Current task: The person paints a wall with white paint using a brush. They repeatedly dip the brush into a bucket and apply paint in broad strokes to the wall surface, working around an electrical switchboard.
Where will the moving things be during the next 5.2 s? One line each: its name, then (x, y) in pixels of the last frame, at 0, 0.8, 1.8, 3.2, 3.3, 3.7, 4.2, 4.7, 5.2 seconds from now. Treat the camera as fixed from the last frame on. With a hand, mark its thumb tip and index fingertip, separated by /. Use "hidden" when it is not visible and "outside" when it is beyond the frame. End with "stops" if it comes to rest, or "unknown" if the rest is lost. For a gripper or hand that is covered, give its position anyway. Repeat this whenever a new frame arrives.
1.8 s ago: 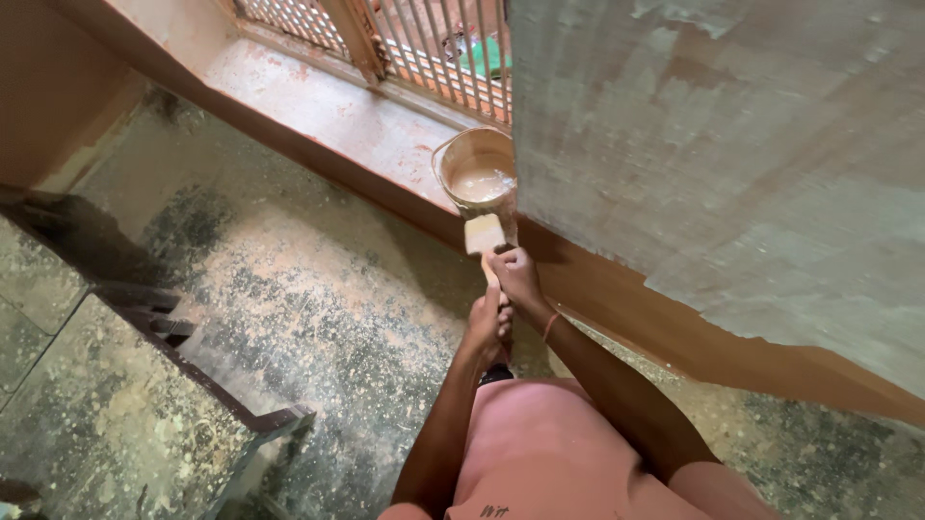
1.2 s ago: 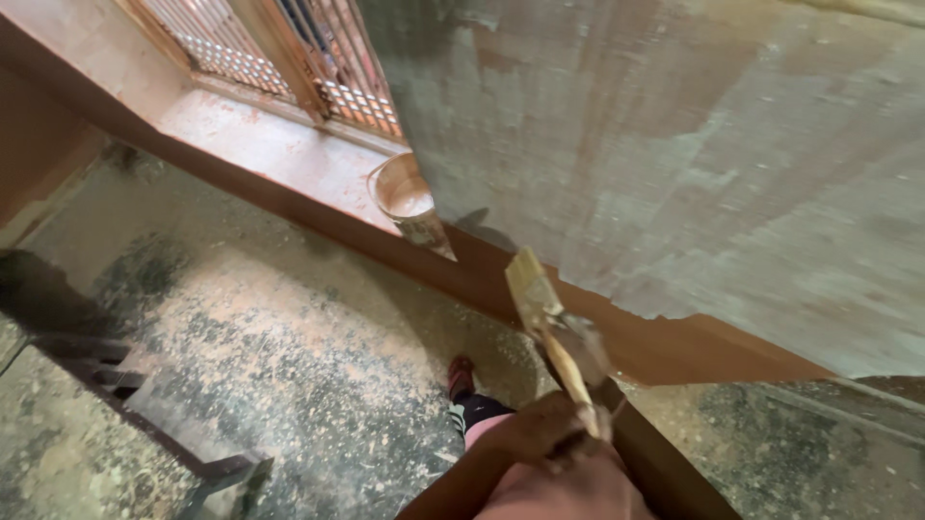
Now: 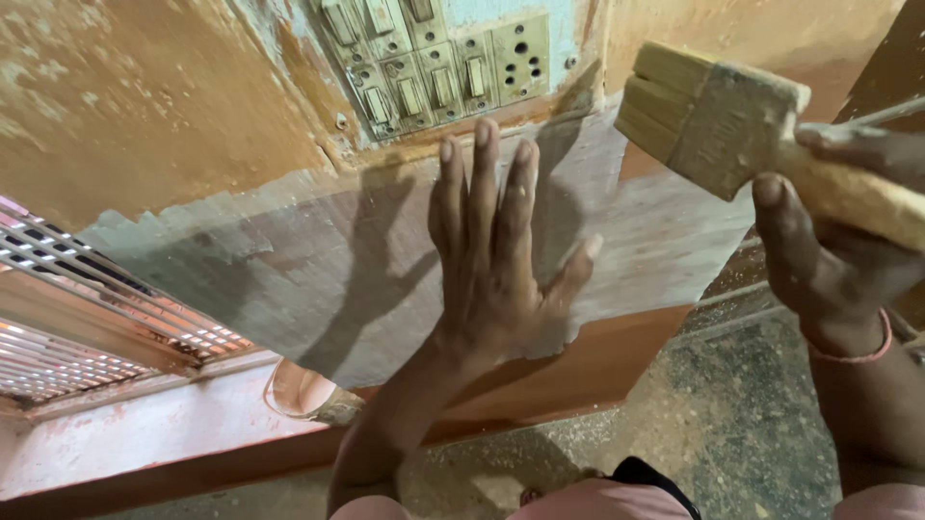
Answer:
wide wooden-handled paintbrush: (781, 153) (814, 84) outside outside outside (735, 207) (736, 225) outside (757, 219)
left hand: (588, 243)/(517, 161) (663, 156)/(599, 83) (630, 177)/(589, 99) (612, 217)/(590, 120) (611, 218)/(587, 123) (597, 230)/(564, 140) (601, 235)/(573, 142) (609, 231)/(581, 143) (606, 237)/(575, 153)
right hand: (774, 193)/(800, 168) (806, 114)/(864, 71) outside outside (904, 166)/outside (711, 233)/(735, 213) (728, 239)/(747, 229) outside (730, 240)/(751, 224)

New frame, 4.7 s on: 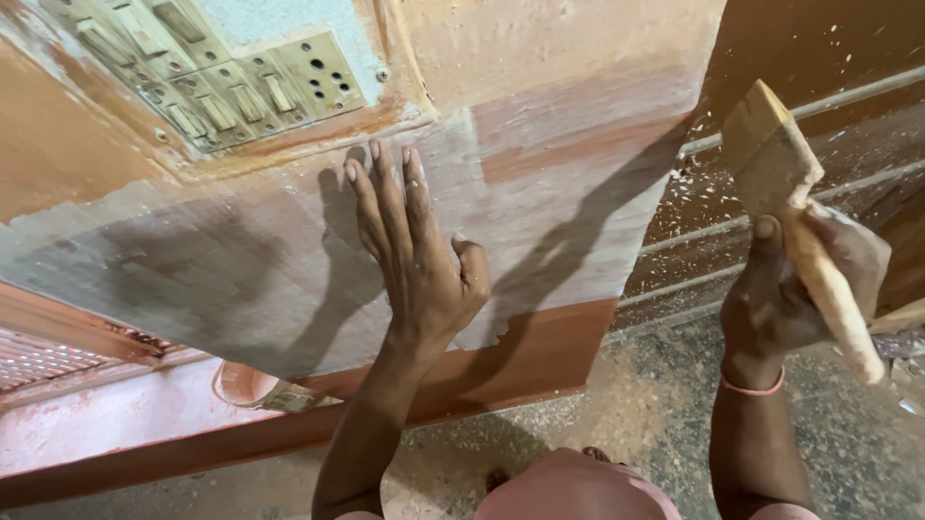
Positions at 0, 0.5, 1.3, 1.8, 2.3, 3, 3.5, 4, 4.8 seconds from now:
wide wooden-handled paintbrush: (791, 214) (606, 232) (722, 227) (545, 265) (783, 200) (578, 269) (592, 188) (593, 143) (683, 119)
left hand: (453, 240)/(402, 151) (450, 246)/(398, 161) (449, 249)/(401, 169) (444, 247)/(394, 170) (448, 245)/(398, 167) (460, 235)/(414, 159) stops
right hand: (768, 220)/(804, 222) (583, 252)/(598, 237) (703, 232)/(734, 236) (537, 283)/(552, 273) (762, 202)/(809, 199) (581, 289)/(575, 273) (591, 215)/(579, 198) (602, 181)/(591, 163) (693, 170)/(679, 138)

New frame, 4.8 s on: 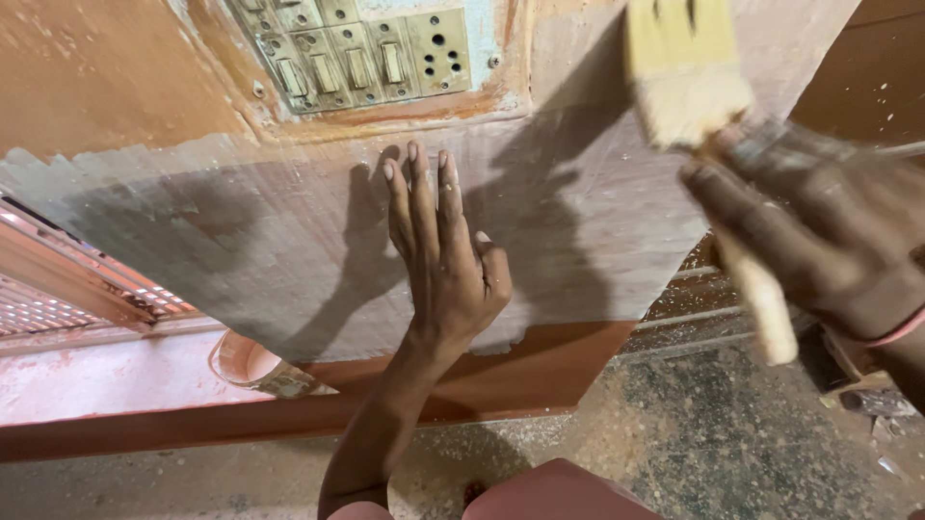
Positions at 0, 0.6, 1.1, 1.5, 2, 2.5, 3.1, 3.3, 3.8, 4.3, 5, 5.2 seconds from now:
wide wooden-handled paintbrush: (704, 147) (745, 190) (712, 244) (828, 138) (749, 262) (776, 195) (793, 210) (707, 261) (701, 246) (644, 271) (619, 273) (584, 295)
left hand: (472, 238)/(439, 157) (491, 233)/(462, 154) (495, 232)/(472, 149) (537, 214)/(539, 128) (557, 212)/(557, 122) (573, 224)/(567, 138) (591, 275)/(575, 203) (575, 301)/(557, 239) (547, 331)/(524, 272) (526, 334)/(501, 273) (487, 340)/(461, 283) (485, 340)/(462, 281)
right hand: (708, 198)/(698, 165) (743, 231)/(727, 204) (722, 265)/(713, 253) (828, 191)/(822, 142) (772, 274)/(746, 258) (783, 215)/(775, 202) (809, 234)/(798, 224) (706, 279)/(696, 265) (714, 272)/(700, 262) (655, 286)/(645, 281) (625, 292)/(611, 289) (592, 307)/(576, 303)

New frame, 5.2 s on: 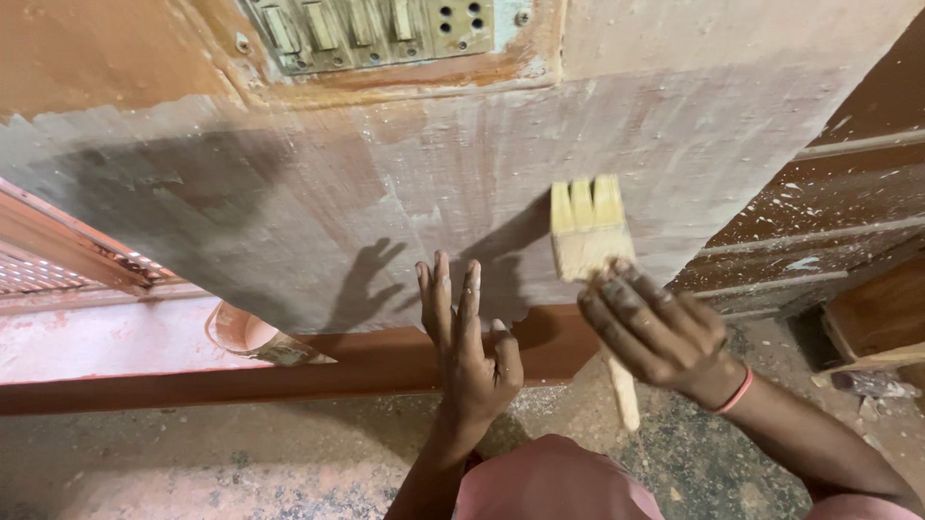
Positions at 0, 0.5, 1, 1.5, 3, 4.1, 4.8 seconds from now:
wide wooden-handled paintbrush: (597, 282) (619, 211) (605, 245) (589, 283) (597, 323) (699, 303) (718, 314)
right hand: (604, 295)/(588, 290) (620, 215)/(617, 204) (611, 260)/(596, 255) (591, 297)/(585, 282) (597, 337)/(607, 319) (685, 314)/(701, 316) (716, 329)/(721, 326)

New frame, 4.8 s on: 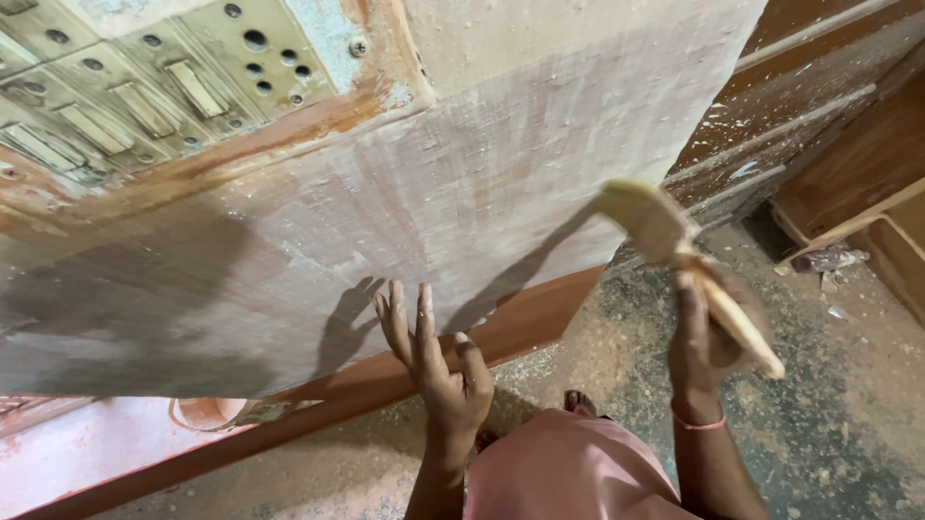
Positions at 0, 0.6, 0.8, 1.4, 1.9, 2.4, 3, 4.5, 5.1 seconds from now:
wide wooden-handled paintbrush: (685, 260) (586, 297) (632, 268) (671, 244) (666, 249) (518, 298) (759, 220) (755, 200) (520, 252)
left hand: (460, 341)/(423, 286) (464, 342)/(423, 293) (465, 343)/(423, 294) (461, 345)/(417, 295) (462, 345)/(421, 295) (457, 349)/(412, 304) (432, 258)/(383, 203) (460, 283)/(405, 244) (426, 291)/(342, 283)
right hand: (687, 276)/(690, 271) (585, 318)/(601, 318) (638, 287)/(644, 283) (666, 258)/(671, 267) (649, 264)/(661, 268) (521, 329)/(527, 315) (748, 234)/(781, 231) (734, 223)/(752, 213) (527, 271)/(542, 281)

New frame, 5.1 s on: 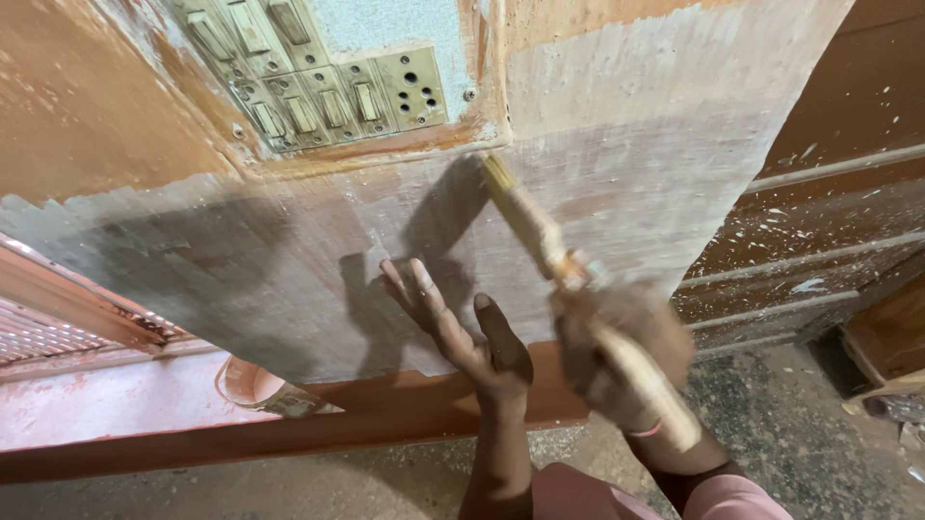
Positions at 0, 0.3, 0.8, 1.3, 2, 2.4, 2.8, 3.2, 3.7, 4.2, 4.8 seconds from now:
wide wooden-handled paintbrush: (568, 274) (745, 226) (638, 195) (617, 183) (804, 135) (889, 144) (806, 120) (721, 131) (572, 171) (621, 164) (689, 127)
left hand: (479, 296)/(416, 269) (474, 294)/(408, 265) (468, 301)/(404, 273) (461, 306)/(397, 276) (467, 303)/(405, 274) (467, 301)/(402, 270) (468, 303)/(403, 271) (462, 307)/(397, 276) (446, 313)/(379, 290) (449, 314)/(383, 298) (461, 312)/(395, 279)
right hand: (570, 292)/(582, 302) (751, 245)/(797, 242) (602, 213)/(617, 208) (630, 213)/(667, 203) (809, 149)/(848, 136) (844, 188)/(860, 178) (772, 170)/(774, 149) (696, 162)/(702, 155) (559, 215)/(573, 204) (653, 209)/(642, 217) (686, 159)/(701, 161)

